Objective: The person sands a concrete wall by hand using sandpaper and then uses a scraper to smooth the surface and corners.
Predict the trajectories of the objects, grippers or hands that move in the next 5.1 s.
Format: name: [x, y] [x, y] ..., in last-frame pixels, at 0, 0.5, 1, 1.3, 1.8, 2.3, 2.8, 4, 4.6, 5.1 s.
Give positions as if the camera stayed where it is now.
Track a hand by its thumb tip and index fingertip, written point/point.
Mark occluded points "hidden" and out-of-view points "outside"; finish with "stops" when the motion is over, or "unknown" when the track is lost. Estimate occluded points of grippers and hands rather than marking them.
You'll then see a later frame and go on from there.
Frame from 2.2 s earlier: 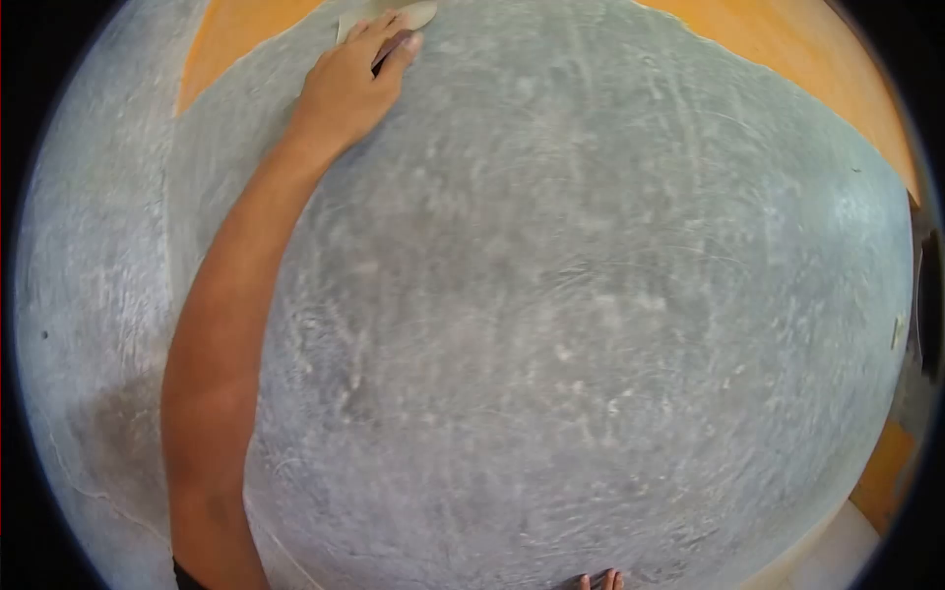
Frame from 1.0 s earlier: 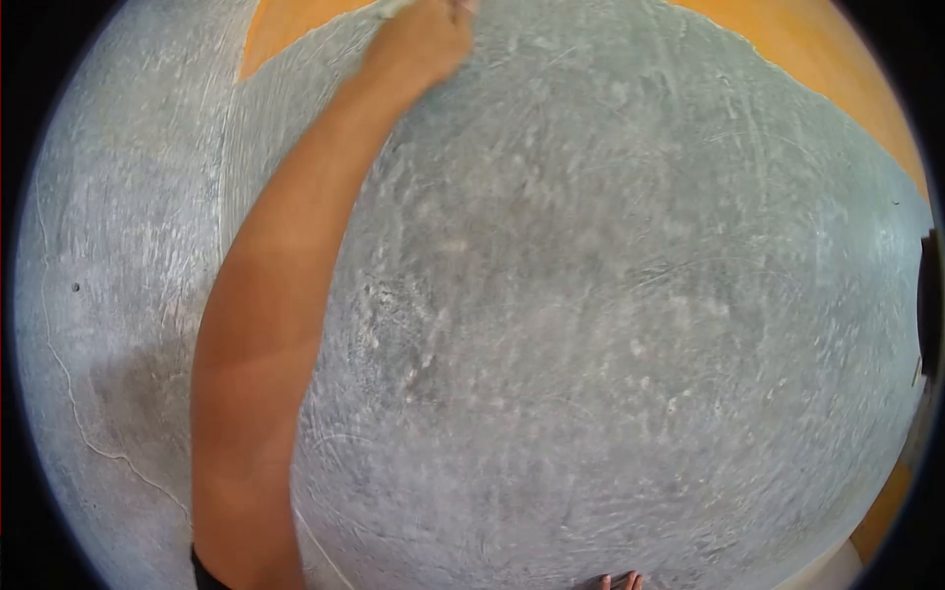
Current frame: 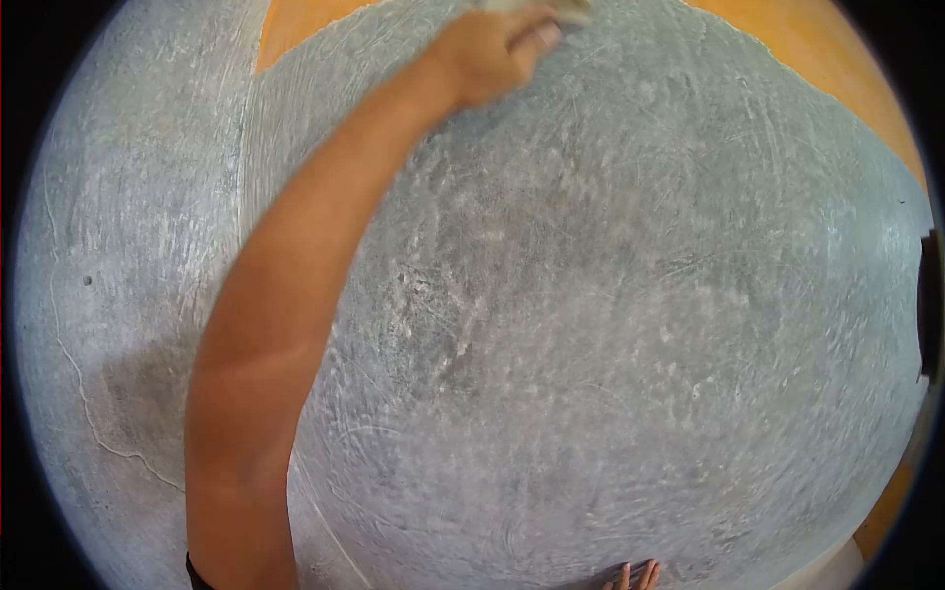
beige-backed sheet of sandpaper: [543, 10] [339, 34] [275, 86] [277, 84] [465, 79] [438, 38] [564, 146] [417, 4] [616, 71] [576, 26]
left hand: [550, 32]/[561, 22] [381, 35]/[374, 37] [305, 95]/[308, 94] [307, 89]/[306, 89] [449, 101]/[453, 74] [516, 61]/[509, 46] [593, 214]/[588, 181] [465, 15]/[451, 19] [634, 115]/[610, 92] [592, 48]/[589, 27]
right hand: [608, 587]/[630, 563] outside/[631, 566] [602, 589]/[629, 567] outside/[620, 570] [556, 589]/[618, 566] outside/[615, 566] outside/[613, 567] unknown

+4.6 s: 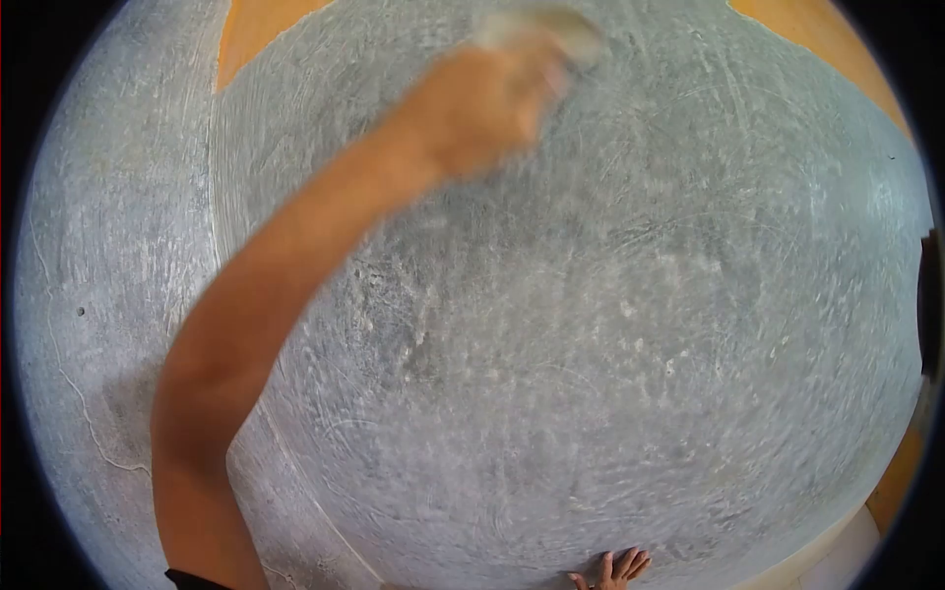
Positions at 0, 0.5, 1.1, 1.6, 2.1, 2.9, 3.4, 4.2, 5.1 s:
beige-backed sheet of sandpaper: [540, 38] [494, 1] hidden hidden [391, 86] [278, 161] [300, 350] [458, 404] [530, 498]
left hand: [561, 80]/[542, 62] [510, 19]/outside outside [363, 3]/outside [385, 82]/[406, 38] [307, 204]/[300, 164] [343, 390]/[321, 359] [517, 437]/[482, 397] [572, 519]/[547, 489]

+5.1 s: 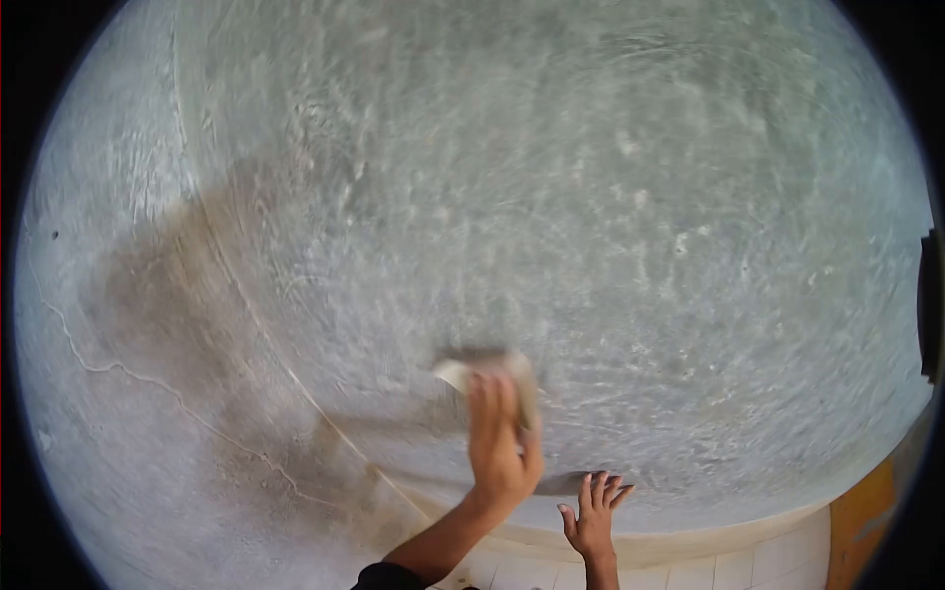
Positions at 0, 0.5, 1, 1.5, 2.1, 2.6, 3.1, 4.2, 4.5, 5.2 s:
beige-backed sheet of sandpaper: [490, 383] [449, 343] [352, 345] [316, 331] [405, 351] [412, 369] [387, 283] [436, 290] [543, 193] [518, 238]
left hand: [537, 419]/[511, 376] [505, 385]/[471, 342] [407, 377]/[373, 345] [360, 360]/[336, 329] [391, 394]/[393, 378] [390, 389]/[394, 379] [351, 372]/[338, 341] [356, 427]/[344, 398] [380, 430]/[358, 395] [395, 420]/[351, 390]
right hand: [559, 507]/[586, 476] [554, 500]/[587, 472] [575, 498]/[607, 479] [503, 452]/[517, 429] [396, 392]/[380, 331] [404, 436]/[367, 423] [399, 320]/[372, 282] [420, 327]/[425, 266] [499, 267]/[510, 182] [497, 302]/[501, 218]

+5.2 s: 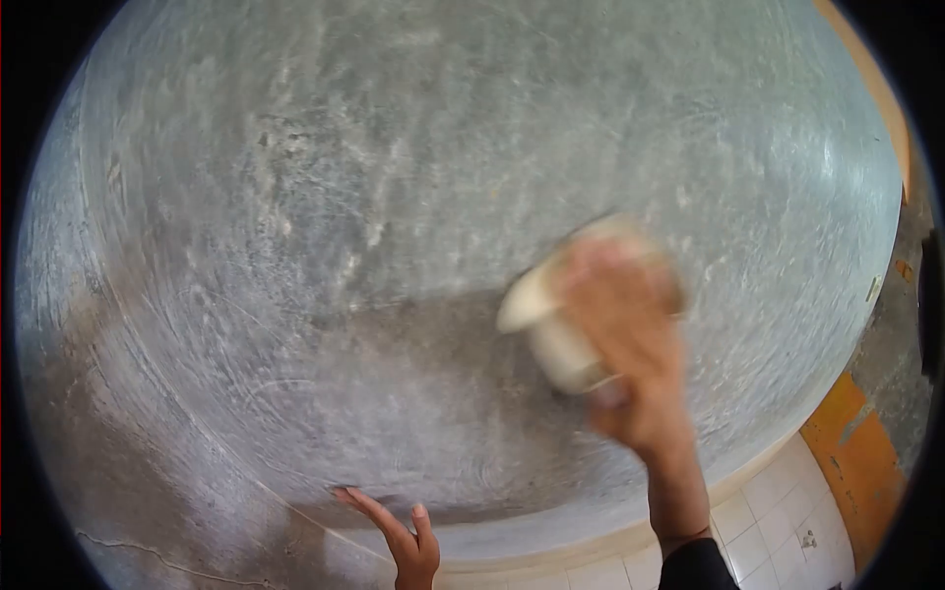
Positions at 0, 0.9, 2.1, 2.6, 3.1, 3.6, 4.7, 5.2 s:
beige-backed sheet of sandpaper: [588, 298] [683, 289] [547, 419] [531, 445] [598, 412] [629, 394] [572, 496] [649, 448]
left hand: [412, 508]/[351, 492] [432, 503]/[354, 487] [437, 506]/[354, 487] [439, 505]/[351, 490] [445, 509]/[351, 496] [427, 516]/[350, 498] [418, 512]/[357, 498] [414, 513]/[354, 501]
right hand: [567, 367]/[571, 280] [633, 350]/[641, 286] [547, 470]/[534, 408] [526, 473]/[516, 429] [576, 439]/[583, 389] [594, 420]/[613, 370] [571, 504]/[569, 478] [629, 457]/[639, 427]

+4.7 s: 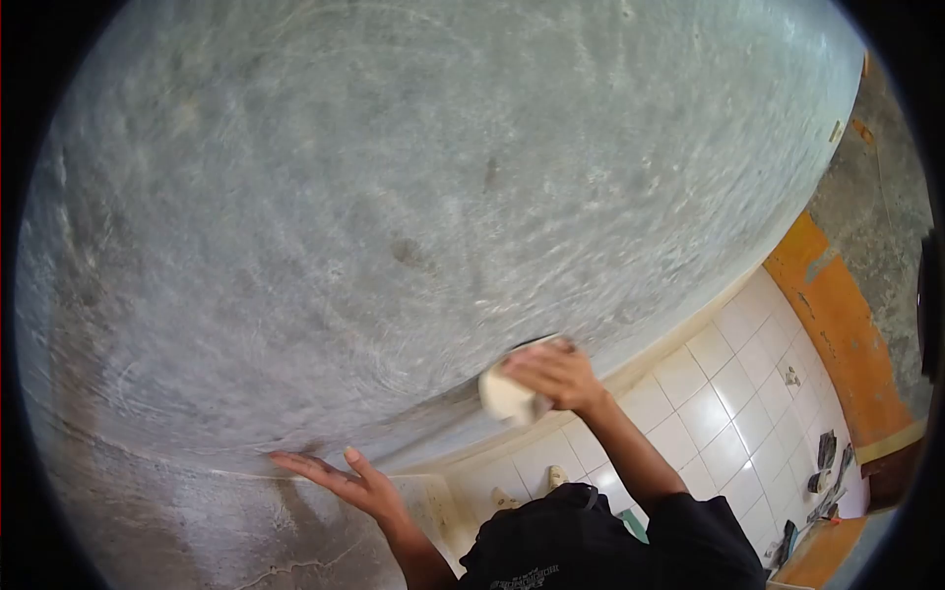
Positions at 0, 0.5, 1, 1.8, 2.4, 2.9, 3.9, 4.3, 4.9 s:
beige-backed sheet of sandpaper: [520, 381] [601, 306] [497, 354] [531, 359] [497, 361] [529, 369] [490, 370] [489, 380] [619, 289]
right hand: [522, 390]/[509, 358] [577, 321]/[581, 278] [508, 387]/[481, 347] [527, 392]/[508, 345] [506, 409]/[476, 348] [527, 382]/[512, 344] [485, 389]/[468, 350] [492, 384]/[483, 346] [592, 315]/[596, 258]

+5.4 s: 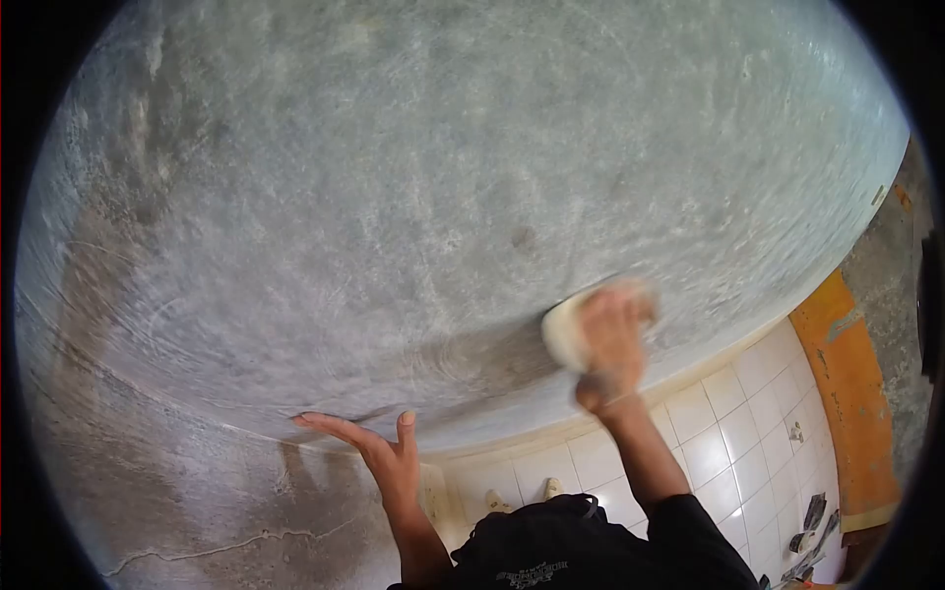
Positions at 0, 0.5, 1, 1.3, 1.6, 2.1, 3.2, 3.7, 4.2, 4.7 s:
beige-backed sheet of sandpaper: [594, 327] [604, 356] [548, 350] [584, 330] [587, 331] [489, 409] [500, 408] [499, 408] [531, 371] [477, 401]
right hand: [575, 355]/[576, 308] [589, 367]/[590, 329] [542, 397]/[532, 335] [567, 374]/[560, 323] [544, 382]/[549, 324] [496, 433]/[482, 394] [499, 434]/[488, 396] [481, 423]/[480, 394] [489, 392]/[502, 341] [461, 420]/[458, 386]

